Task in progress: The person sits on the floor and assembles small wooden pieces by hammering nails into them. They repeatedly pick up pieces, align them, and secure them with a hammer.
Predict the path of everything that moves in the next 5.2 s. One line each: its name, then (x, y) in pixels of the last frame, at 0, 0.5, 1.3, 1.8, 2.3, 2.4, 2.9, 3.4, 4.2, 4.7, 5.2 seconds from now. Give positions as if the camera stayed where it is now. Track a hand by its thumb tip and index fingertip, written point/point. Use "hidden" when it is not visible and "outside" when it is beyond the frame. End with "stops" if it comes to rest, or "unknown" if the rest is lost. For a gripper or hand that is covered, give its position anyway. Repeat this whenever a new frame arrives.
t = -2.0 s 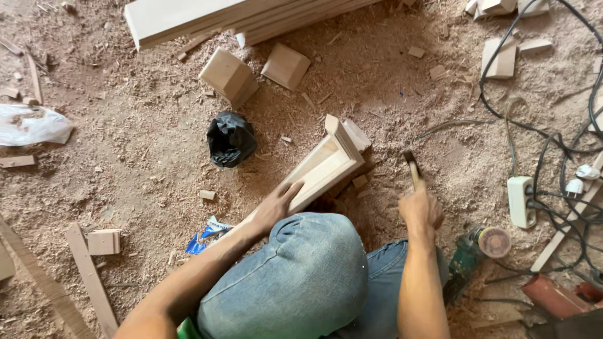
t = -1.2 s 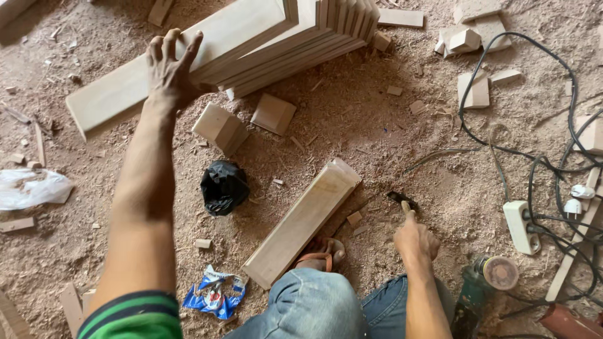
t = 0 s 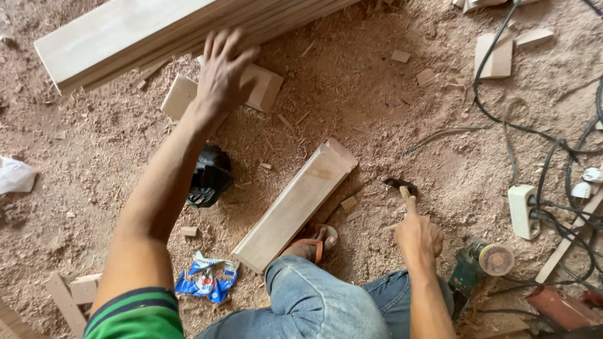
hammer with wooden handle: (405, 194) (398, 194) (403, 184) (402, 185) (400, 182) (399, 183) (396, 187) (401, 194) (403, 183) (402, 180) (409, 183)
small square wooden piece: (263, 89) (260, 91) (320, 167) (325, 173) (331, 157) (332, 158) (338, 161) stops
left hand: (254, 81)/(255, 51) (241, 92)/(263, 63) (309, 172)/(293, 135) (330, 198)/(311, 147) (330, 191)/(317, 137) (330, 190)/(317, 136) (351, 310)/(363, 274) (313, 277)/(313, 256) (203, 171)/(197, 159) (188, 164)/(189, 165) (239, 153)/(241, 150)
right hand: (409, 226)/(416, 196) (410, 218)/(410, 192) (414, 201)/(416, 183) (413, 198)/(417, 182) (411, 196)/(416, 181) (410, 197)/(415, 183) (403, 199)/(407, 205) (407, 207)/(415, 218) (407, 199)/(413, 187) (410, 199)/(411, 185) (411, 203)/(416, 187)

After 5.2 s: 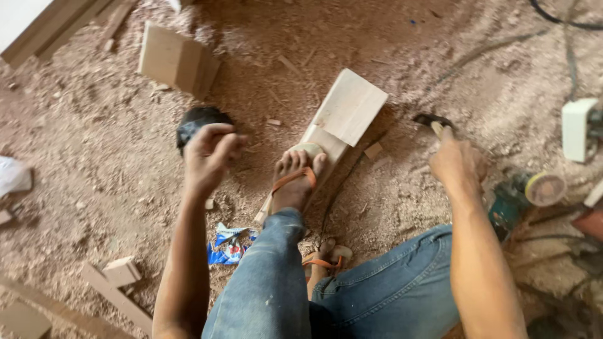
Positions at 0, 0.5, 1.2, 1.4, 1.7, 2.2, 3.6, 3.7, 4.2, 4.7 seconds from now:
hammer with wooden handle: (438, 129) (442, 135) (425, 120) (418, 119) (420, 126) (414, 108) (409, 103) (409, 102) (410, 108) (414, 111)
small metal nail: hidden (388, 89) (389, 90) (385, 90) (384, 89) hidden (372, 100) stops
small metal nail: hidden hidden hidden hidden hidden hidden hidden hidden (256, 108) (343, 72)
left hand: (233, 136)/(233, 130) (389, 86)/(388, 82) (388, 90)/(388, 82) (384, 94)/(386, 85) (380, 97)/(383, 87) (377, 98)/(379, 89) (215, 145)/(210, 139) (210, 152)/(201, 143) (257, 117)/(255, 111) (345, 75)/(342, 73)
right hand: (442, 154)/(447, 132) (445, 153)/(450, 141) (429, 137)/(428, 143) (420, 133)/(429, 115) (414, 130)/(420, 108) (416, 119)/(423, 96) (415, 126)/(422, 100) (416, 127)/(423, 99) (414, 128)/(422, 103) (414, 131)/(426, 110)

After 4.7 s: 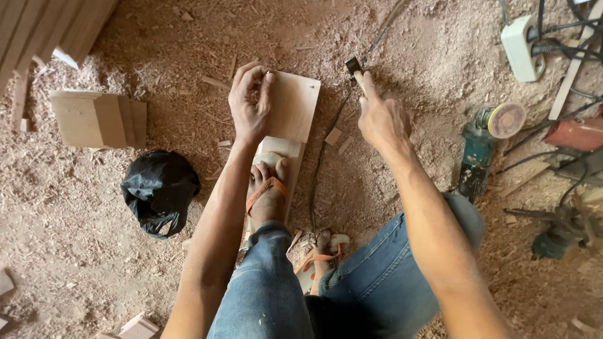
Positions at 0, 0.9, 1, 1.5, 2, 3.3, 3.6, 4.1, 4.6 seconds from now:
hammer with wooden handle: (359, 79) (283, 86) (285, 89) (296, 88) (339, 88) (344, 82) stops
small square wooden piece: (289, 106) (289, 106) (289, 106) (289, 106) (285, 111) (287, 79) (284, 78) (280, 76) (276, 76)
small metal nail: (313, 87) (313, 87) (313, 87) (313, 87) (313, 87) (311, 61) stops
small metal nail: (267, 73) hidden hidden hidden hidden (281, 53) stops
left hand: (269, 76)/(266, 74) (262, 83)/(263, 68) (265, 87)/(263, 71) (266, 85)/(266, 77) (274, 87)/(266, 68) (279, 69)/(272, 49) (279, 68)/(270, 46) (278, 65)/(269, 43) (278, 69)/(272, 49)
right hand: (365, 103)/(369, 75) (302, 114)/(295, 86) (302, 115)/(298, 87) (311, 111)/(309, 86) (338, 111)/(346, 89) (310, 92)/(318, 65) (307, 93)/(317, 67) (312, 97)/(321, 63) (307, 89)/(317, 65)

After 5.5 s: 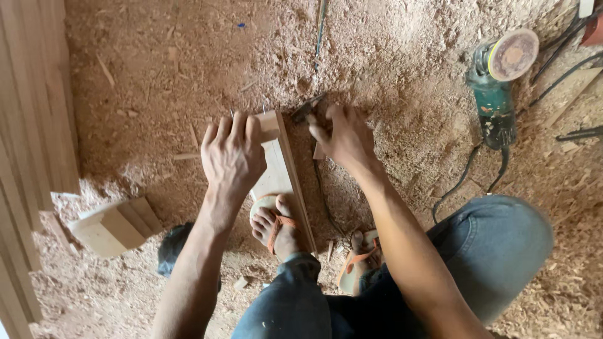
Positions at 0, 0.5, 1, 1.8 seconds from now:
hammer with wooden handle: (313, 118) (293, 13) (270, 82) (316, 75)
small square wooden piece: (259, 127) (246, 119) (248, 113) (256, 122)
left hand: (252, 132)/(248, 128) (240, 135)/(239, 133) (243, 129)/(242, 128) (249, 130)/(245, 133)
right hand: (315, 124)/(328, 114) (314, 46)/(312, 22) (292, 40)/(285, 45) (337, 88)/(337, 73)

